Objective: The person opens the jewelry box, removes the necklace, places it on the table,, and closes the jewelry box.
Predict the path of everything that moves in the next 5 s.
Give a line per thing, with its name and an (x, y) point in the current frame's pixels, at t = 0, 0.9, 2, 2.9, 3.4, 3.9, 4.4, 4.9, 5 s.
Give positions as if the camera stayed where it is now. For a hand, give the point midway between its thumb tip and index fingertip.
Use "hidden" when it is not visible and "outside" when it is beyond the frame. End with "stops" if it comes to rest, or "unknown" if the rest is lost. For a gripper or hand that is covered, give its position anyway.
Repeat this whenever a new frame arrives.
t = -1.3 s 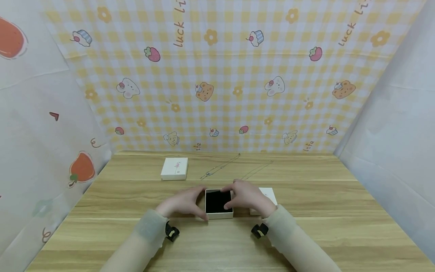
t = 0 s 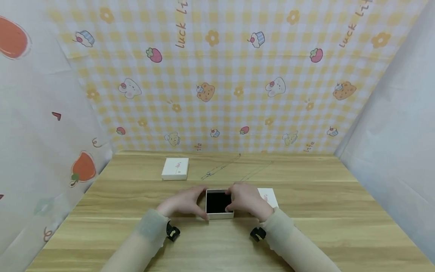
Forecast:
white jewelry box lid: (267, 198) (267, 198) (260, 202) (258, 201) (252, 196) (241, 195) (230, 195) (219, 197) (218, 198)
white jewelry box base: (220, 207) (219, 207) (219, 206) (218, 207) (219, 207) (219, 207) (217, 208) (214, 214) (214, 215)
black foam insert: (219, 202) (211, 207) stops
right hand: (223, 204) (247, 191) (254, 204) (252, 201) (246, 197) (234, 195) (224, 196) (214, 198) (213, 198)

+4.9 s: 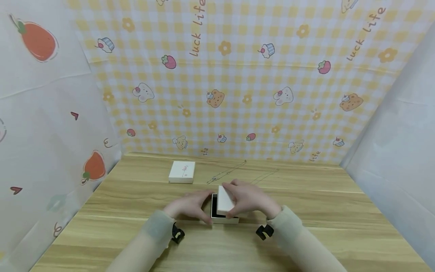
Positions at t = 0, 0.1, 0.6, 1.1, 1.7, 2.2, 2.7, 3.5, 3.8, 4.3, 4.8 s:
white jewelry box lid: (228, 199) (226, 200) (222, 202) (221, 204) (221, 206) (221, 207) (221, 208) (221, 209) (226, 209) (243, 210) (263, 208)
right hand: (221, 201) (220, 201) (216, 203) (214, 204) (215, 205) (215, 207) (215, 209) (216, 210) (222, 211) (240, 210) (259, 209)

